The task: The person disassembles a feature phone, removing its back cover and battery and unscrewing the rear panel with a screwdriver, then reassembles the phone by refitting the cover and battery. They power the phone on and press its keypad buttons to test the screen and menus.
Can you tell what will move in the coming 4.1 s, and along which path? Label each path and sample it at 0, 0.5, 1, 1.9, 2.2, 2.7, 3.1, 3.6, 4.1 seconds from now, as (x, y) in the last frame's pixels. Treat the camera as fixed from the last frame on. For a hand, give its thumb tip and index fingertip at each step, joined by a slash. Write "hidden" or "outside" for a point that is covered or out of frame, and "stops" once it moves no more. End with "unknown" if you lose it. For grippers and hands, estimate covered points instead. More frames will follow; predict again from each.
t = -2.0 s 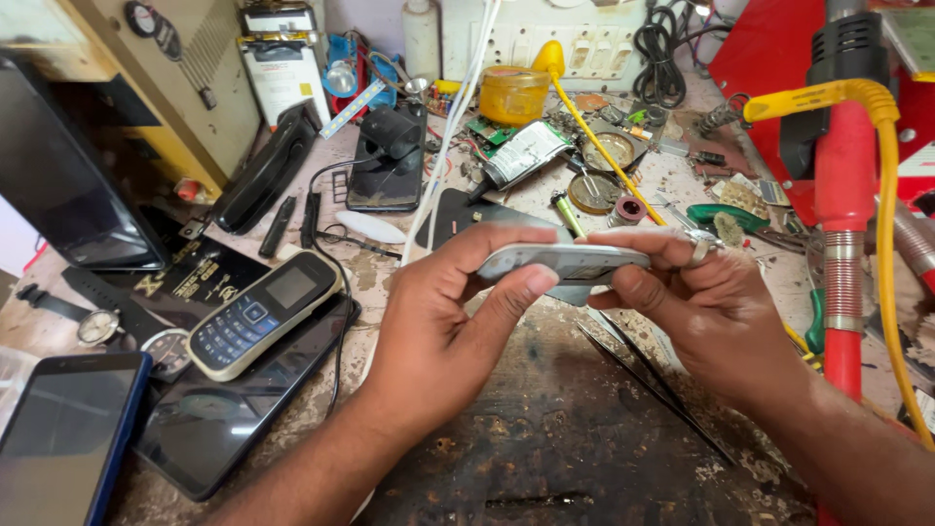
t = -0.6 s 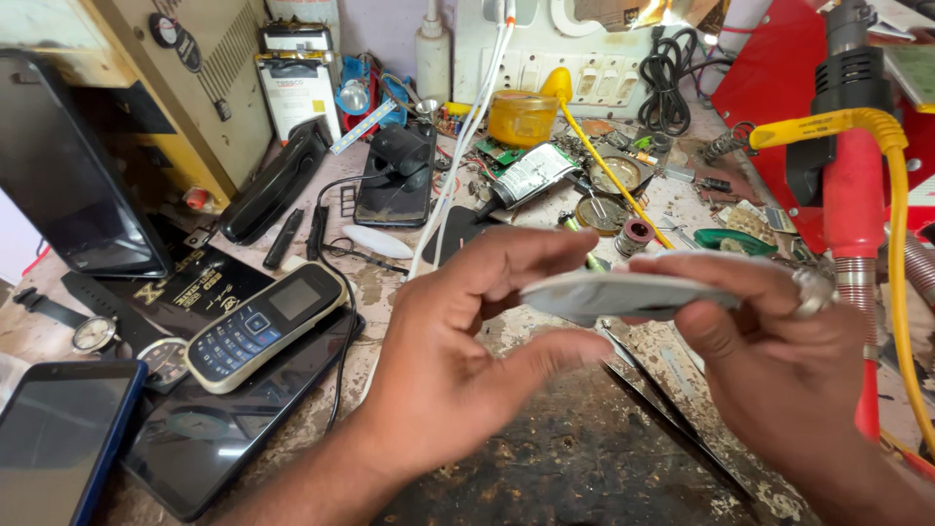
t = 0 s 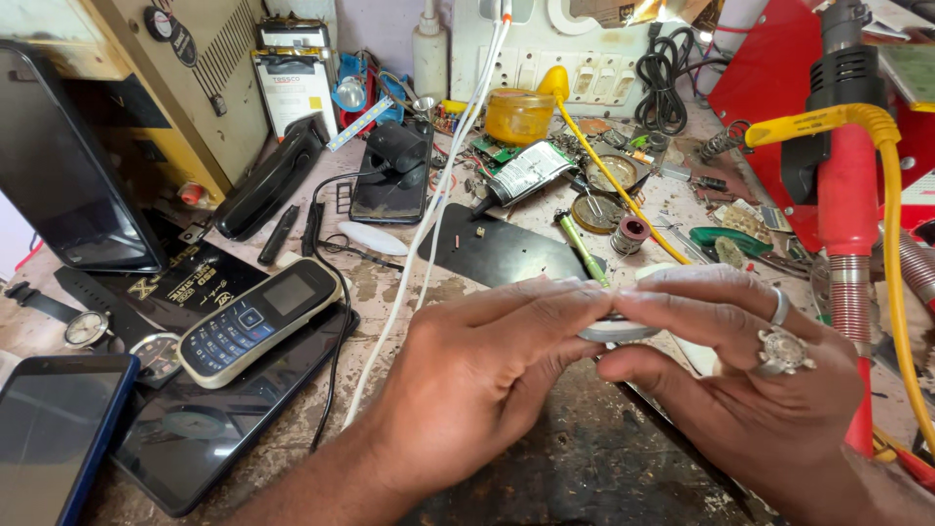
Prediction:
white feature phone with gold keypad: (617, 327) (617, 289) (608, 318) (602, 296) (598, 303) (614, 329) (617, 337) (588, 287) (560, 276)
left hand: (567, 347)/(599, 299) (580, 331)/(594, 258) (583, 348)/(598, 298) (587, 351)/(589, 257) (582, 335)/(602, 266) (572, 353)/(616, 300) (569, 345)/(629, 297) (547, 310)/(542, 208) (526, 265)/(536, 180)
right hand: (605, 363)/(641, 304) (695, 296)/(703, 255) (612, 333)/(631, 299) (638, 311)/(629, 268) (626, 327)/(615, 263) (641, 349)/(650, 309) (634, 353)/(655, 323) (629, 338)/(643, 317) (623, 327)/(605, 260)

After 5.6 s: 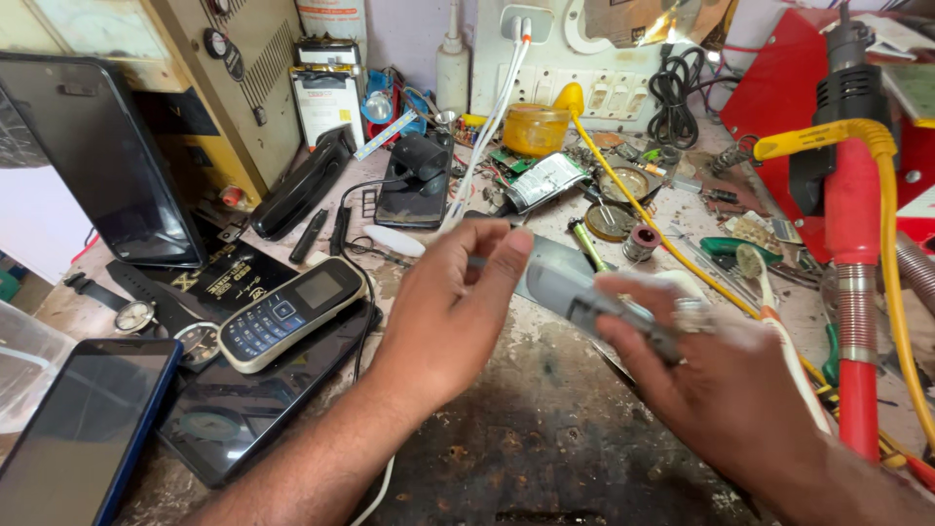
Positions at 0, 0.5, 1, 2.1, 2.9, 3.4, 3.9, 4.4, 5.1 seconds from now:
white feature phone with gold keypad: (577, 292) (588, 299) (599, 341) (600, 342) (605, 336) (591, 322) (566, 318) (494, 318) (537, 357)
black metal tweezers: (625, 374) (625, 374) (625, 374) (625, 374) (625, 374) (625, 374) (625, 374) (625, 374) (666, 272)
left hand: (518, 245)/(510, 239) (539, 273)/(561, 209) (567, 301)/(588, 245) (562, 311)/(589, 224) (573, 321)/(592, 225) (560, 315)/(591, 227) (609, 379)/(575, 220) (518, 279)/(530, 267) (569, 359)/(565, 308)
right hand: (612, 336)/(612, 283) (638, 325)/(612, 268) (646, 310)/(618, 283) (658, 308)/(636, 286) (657, 296)/(626, 274) (644, 307)/(628, 275) (620, 317)/(604, 295) (630, 370)/(664, 360) (666, 295)/(680, 277)

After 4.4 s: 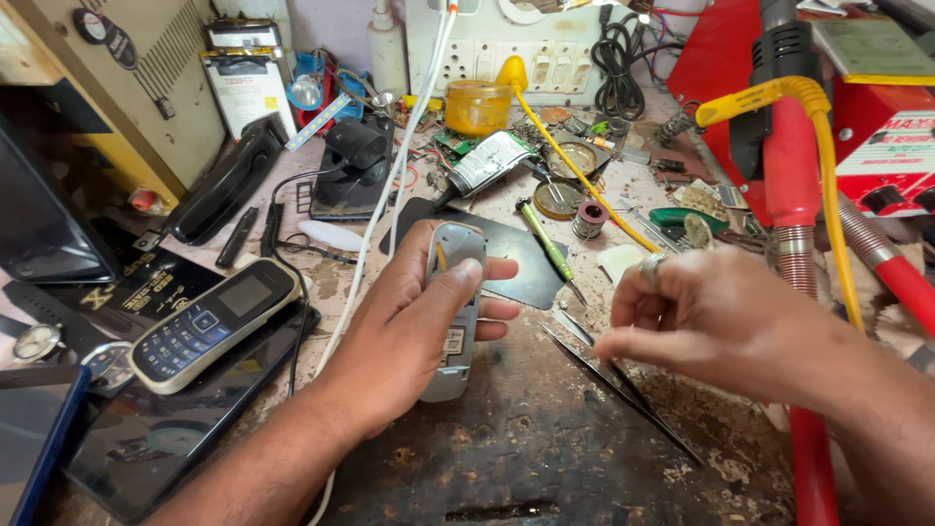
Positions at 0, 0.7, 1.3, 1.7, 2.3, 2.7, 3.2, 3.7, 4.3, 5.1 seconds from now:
white feature phone with gold keypad: (450, 311) (496, 347) (513, 356) (507, 352) (514, 340) (513, 339) (517, 342) (517, 341) (508, 348) (509, 347)
green precision screwdriver: (549, 247) (549, 247) (579, 201) (636, 303) (626, 299) (590, 269) (567, 283) (590, 237) (598, 271) (566, 287)
black metal tweezers: (628, 392) (624, 249) (645, 229) (645, 229) (645, 229) (645, 229) (645, 229) hidden hidden hidden
left hand: (470, 269)/(485, 255) (528, 346)/(523, 294) (550, 410)/(528, 313) (528, 399)/(515, 309) (525, 395)/(508, 301) (529, 396)/(530, 297) (534, 396)/(527, 306) (532, 401)/(533, 292) (530, 399)/(538, 315) (525, 398)/(531, 312)
right hand: (591, 352)/(624, 338) (625, 272)/(638, 252) (585, 223)/(584, 169) (602, 340)/(617, 324) (605, 318)/(614, 288) (570, 294)/(568, 306) (546, 311)/(541, 316) (596, 251)/(570, 237) (607, 294)/(682, 225) (578, 320)/(628, 260)

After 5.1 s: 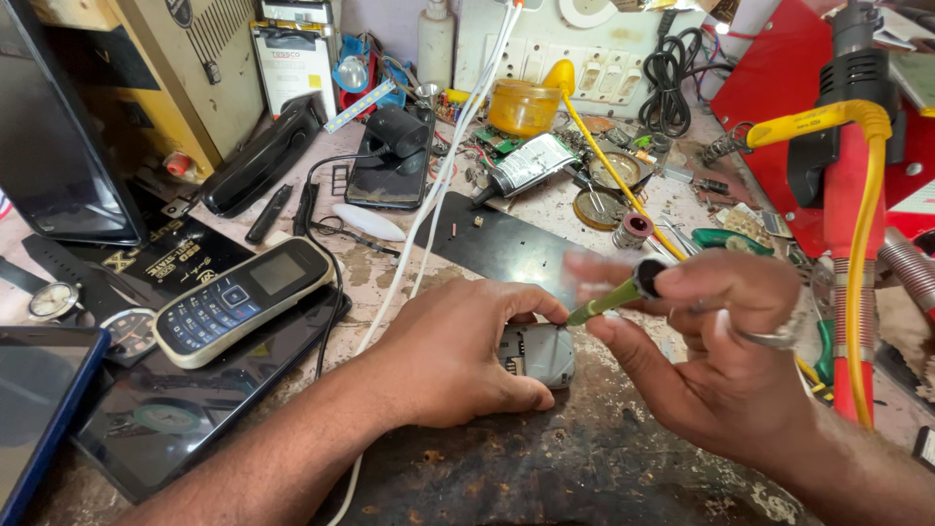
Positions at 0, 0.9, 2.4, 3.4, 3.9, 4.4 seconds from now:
white feature phone with gold keypad: (529, 355) (532, 355) (531, 314) (552, 347) (567, 355) (572, 365)
green precision screwdriver: (614, 297) (611, 292) (662, 231) (654, 252) (640, 266) (641, 272)
left hand: (543, 409)/(553, 321) (546, 409)/(552, 319) (565, 360)/(540, 266) (574, 334)/(586, 282) (593, 350)/(616, 281) (599, 355)/(615, 288)
right hand: (609, 333)/(671, 276) (603, 325)/(671, 273) (669, 247)/(640, 217) (633, 285)/(625, 281) (628, 298)/(618, 284) (631, 304)/(624, 288)

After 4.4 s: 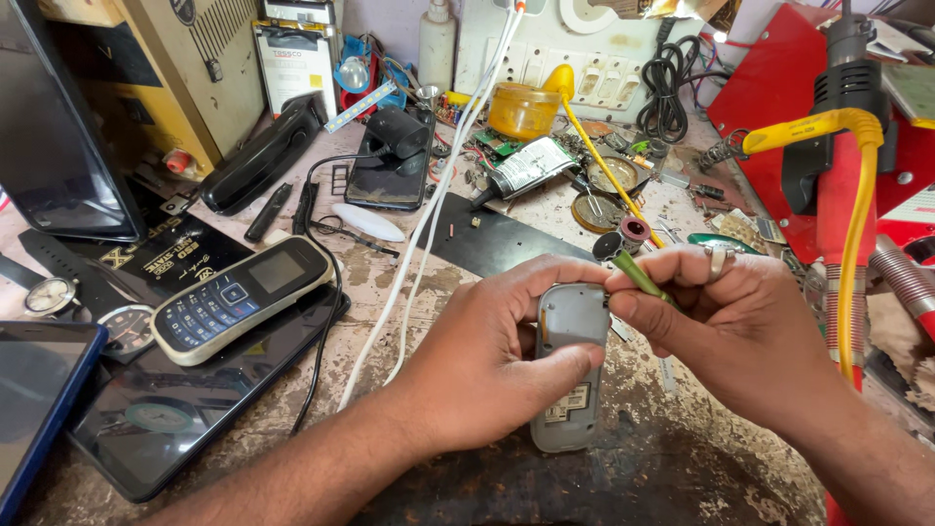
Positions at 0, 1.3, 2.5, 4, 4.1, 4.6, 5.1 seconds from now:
white feature phone with gold keypad: (568, 367) (550, 393) (543, 401) (516, 388) (516, 388) (505, 397) (516, 383)
green precision screwdriver: (637, 275) (751, 234) (680, 298) (639, 297) (633, 286) (634, 288) (681, 234)
left hand: (595, 356)/(612, 291) (582, 367)/(595, 321) (574, 376)/(595, 329) (553, 360)/(569, 319) (552, 360)/(568, 319) (542, 370)/(565, 327) (552, 354)/(540, 299)
right hand: (627, 306)/(620, 291) (728, 259)/(782, 196) (676, 316)/(773, 245) (596, 328)/(689, 273) (606, 321)/(694, 263) (598, 324)/(709, 276) (644, 271)/(733, 184)

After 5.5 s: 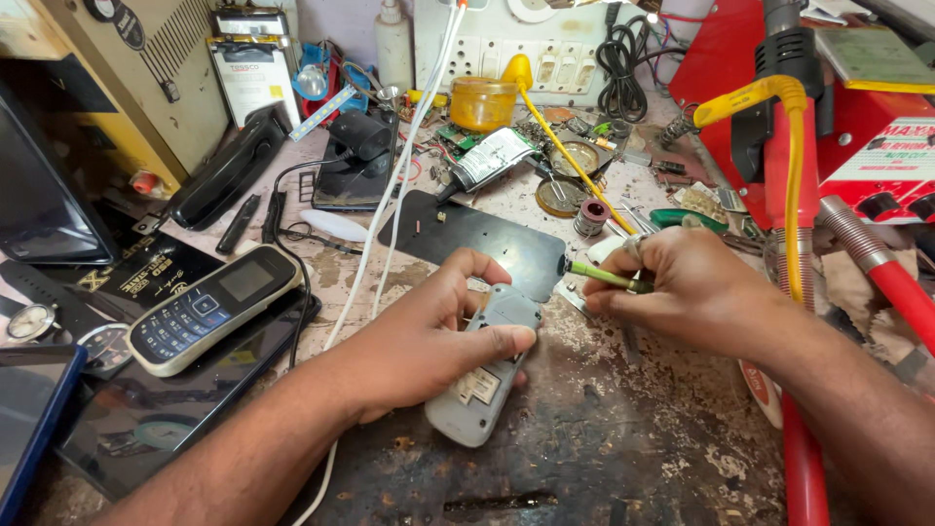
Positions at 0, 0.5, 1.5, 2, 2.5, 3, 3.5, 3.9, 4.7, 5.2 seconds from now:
white feature phone with gold keypad: (484, 365) (491, 308) (520, 329) (523, 333) stops
green precision screwdriver: (603, 275) (600, 285) (577, 293) (588, 229) (626, 251) (615, 257) (612, 267) (621, 274) (641, 261) (634, 281)
left hand: (525, 338)/(511, 290) (511, 336)/(487, 255) (539, 349)/(543, 312) (543, 349)/(553, 301) (534, 342)/(546, 304) (530, 343)/(542, 306) (527, 343)/(536, 295) (526, 343)/(534, 306) (530, 348)/(542, 311) (529, 348)/(545, 311)
right hand: (588, 309)/(590, 285) (594, 304)/(585, 282) (569, 308)/(572, 297) (607, 256)/(593, 241) (608, 283)/(670, 189) (601, 287)/(646, 222) (605, 296)/(658, 235) (592, 302)/(676, 234) (624, 281)/(716, 217) (610, 299)/(668, 237)

